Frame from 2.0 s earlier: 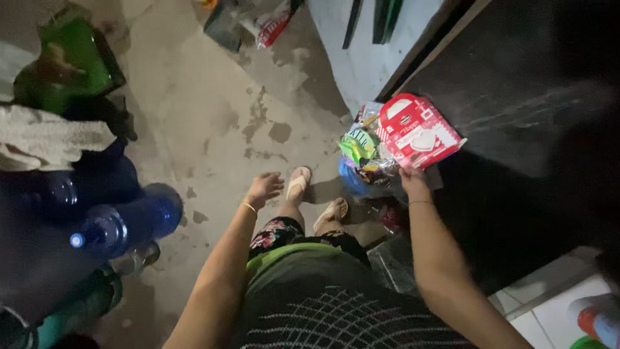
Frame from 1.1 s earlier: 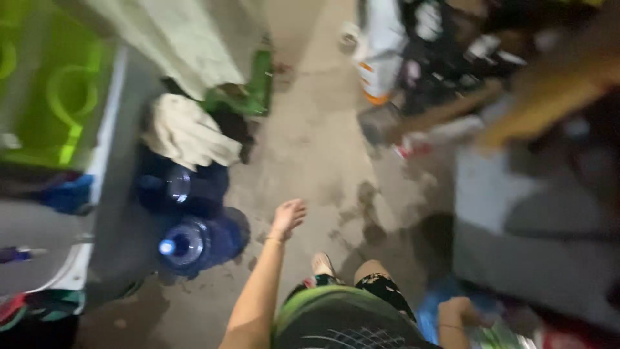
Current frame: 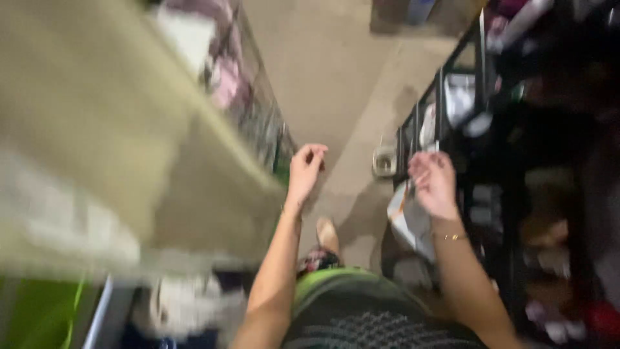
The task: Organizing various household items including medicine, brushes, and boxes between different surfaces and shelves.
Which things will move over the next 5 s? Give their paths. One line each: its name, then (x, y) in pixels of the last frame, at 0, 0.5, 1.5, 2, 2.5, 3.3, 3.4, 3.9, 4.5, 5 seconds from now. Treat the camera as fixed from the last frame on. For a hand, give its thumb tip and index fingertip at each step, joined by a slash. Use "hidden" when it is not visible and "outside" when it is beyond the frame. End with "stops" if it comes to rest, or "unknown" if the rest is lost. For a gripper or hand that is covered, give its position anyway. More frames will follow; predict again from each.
left hand: (321, 156)/(326, 156) outside outside outside outside outside outside outside outside outside
right hand: (423, 161)/(429, 157) (377, 12)/(363, 15) outside outside outside outside outside outside outside outside

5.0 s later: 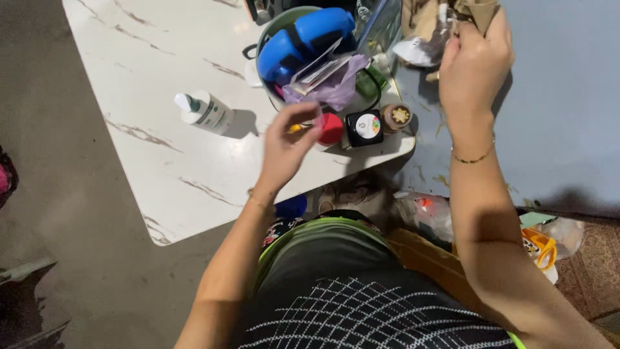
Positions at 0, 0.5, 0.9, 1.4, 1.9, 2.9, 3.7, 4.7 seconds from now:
crumpled brown and white paper: (441, 27) (213, 123) (184, 164) (152, 175) (143, 184) (174, 179) (165, 158) (128, 172)
syringe with blue plunger: hidden hidden (250, 172) (209, 185) (196, 196) hidden hidden (256, 140)
left hand: (319, 132)/(314, 106) (219, 142)/(230, 135) (181, 190)/(184, 181) (152, 212)/(163, 184) (143, 214)/(150, 190) (164, 203)/(173, 192) (166, 179)/(177, 171) (128, 190)/(146, 176)
right hand: (460, 45)/(457, 33) (250, 165)/(236, 154) (215, 159)/(202, 114) (175, 214)/(149, 206) (185, 211)/(165, 208) (192, 160)/(194, 154) (181, 194)/(165, 146) (115, 117)/(127, 110)

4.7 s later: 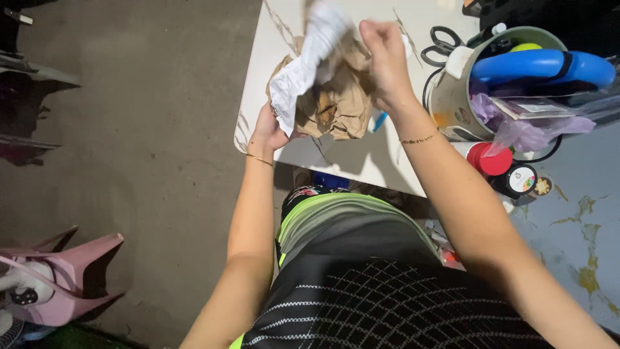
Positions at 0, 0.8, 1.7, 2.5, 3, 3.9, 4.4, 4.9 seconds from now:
crumpled brown and white paper: (320, 82) (310, 119) (306, 102) stops
syringe with blue plunger: (380, 120) (380, 120) (405, 131) (408, 118) (405, 117) (390, 124) stops
left hand: (279, 91)/(302, 89) (302, 103)/(292, 105) (270, 68)/(268, 62) (405, 107)/(409, 98) (411, 108)/(421, 99) (391, 118)/(404, 108) (379, 114)/(394, 108) (384, 118)/(395, 109)
right hand: (367, 27)/(365, 26) (362, 141)/(359, 132) (400, 153)/(403, 145) (418, 152)/(409, 138) (413, 165)/(419, 144) (394, 170)/(399, 148) (370, 170)/(407, 106) (379, 166)/(396, 123)

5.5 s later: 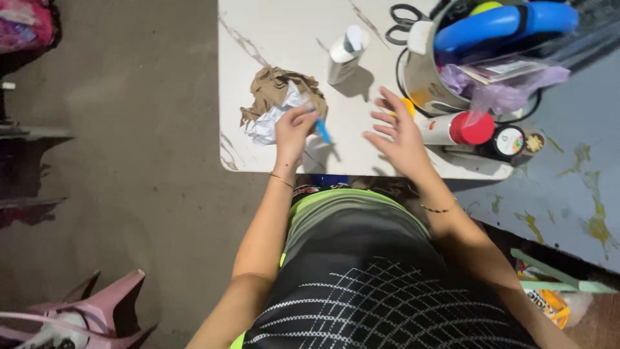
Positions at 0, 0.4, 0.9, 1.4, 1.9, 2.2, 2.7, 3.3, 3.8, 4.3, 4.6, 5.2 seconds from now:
syringe with blue plunger: (318, 124) (275, 114) (284, 119) stops
green sachets: hidden hidden hidden (583, 103) (523, 98) (520, 95) (608, 123) (251, 131) (269, 95) stops
left hand: (314, 115)/(312, 110) (271, 106)/(262, 107) (284, 81)/(281, 74) (471, 120)/(480, 108) (463, 125)/(469, 113) (445, 130)/(448, 123) (508, 152)/(512, 129) (259, 141)/(247, 138) (263, 122)/(254, 120) (415, 113)/(428, 96) (411, 133)/(425, 113) (470, 127)/(484, 114)
right hand: (367, 138)/(384, 91) (394, 135)/(398, 112) (418, 159)/(419, 144) (555, 175)/(567, 165) (521, 98)/(526, 93) (517, 99)/(519, 94) (573, 148)/(577, 142) (429, 162)/(428, 137) (575, 144)/(577, 137) (536, 104)/(537, 103) (515, 98)/(516, 91) (587, 115)/(598, 110)

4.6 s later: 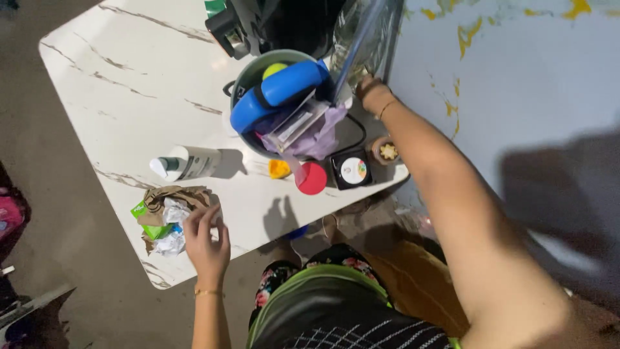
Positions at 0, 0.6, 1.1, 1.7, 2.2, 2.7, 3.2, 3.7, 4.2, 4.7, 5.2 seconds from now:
red and blue SIM card pack: (297, 126) (297, 126) (297, 126) (297, 126) (297, 126) (291, 121) (261, 164) (164, 193) (154, 203) (147, 193) (171, 205)
clear plastic sleeve with label: hidden hidden hidden hidden hidden hidden (188, 227) (58, 296) (88, 263) (135, 227) (100, 241)
left hand: (222, 224)/(217, 207) (259, 200)/(260, 186) (203, 233)/(200, 226) (145, 218)/(138, 210) (152, 206)/(145, 202) (84, 240)/(75, 230) (148, 216)/(149, 197) (169, 205)/(110, 166) (85, 230)/(109, 185) (99, 223)/(103, 180) (126, 210)/(137, 168)
right hand: (367, 98)/(367, 91) (377, 123)/(383, 115) (230, 244)/(221, 226) (237, 243)/(235, 227) (310, 174)/(309, 163) (283, 143)/(266, 131) (267, 210)/(245, 202) (179, 238)/(164, 221) (178, 220)/(177, 183) (221, 197)/(220, 170) (187, 211)/(186, 174)

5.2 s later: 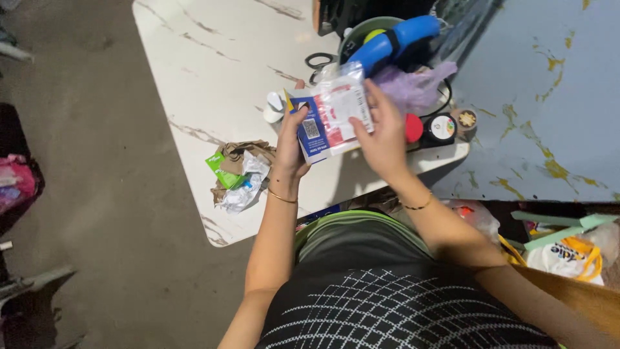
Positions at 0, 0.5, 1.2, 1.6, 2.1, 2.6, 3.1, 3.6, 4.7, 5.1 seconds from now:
crumpled brown and white paper: (246, 174) (246, 174) (246, 174) (246, 174) (246, 174) (246, 174) (246, 174) (246, 174) (246, 174) (232, 192)
green sachets: (224, 171) (224, 171) (224, 171) (224, 171) (224, 171) (224, 171) (224, 171) (224, 171) (218, 180) (217, 183)
red and blue SIM card pack: (320, 123) (214, 138) (328, 128) (491, 66) outside outside outside outside hidden hidden
clear plastic sleeve with label: (345, 97) (342, 140) (310, 155) (297, 161) stops
blue and black plastic case: (392, 43) (392, 43) (392, 43) (400, 43) (397, 55) (388, 43) (386, 40) stops
lilac plastic bag: (415, 87) (415, 87) (415, 87) (415, 87) (415, 87) (415, 87) (415, 87) (422, 52) (197, 226) (124, 216)
left hand: (304, 109)/(303, 82) (190, 141)/(174, 124) (322, 127)/(299, 108) (392, 72)/(375, 32) (372, 86)/(388, 45) (372, 66)/(370, 28) (373, 46)/(381, 1) (395, 46)/(374, 23) (154, 292)/(124, 279) (112, 263)/(68, 262)
right hand: (351, 120)/(368, 80) (356, 153)/(361, 129) (356, 149)/(344, 148) (506, 87)/(513, 78) outside outside outside (441, 50)/(439, 46) (292, 147)/(267, 140) (244, 206)/(219, 180)

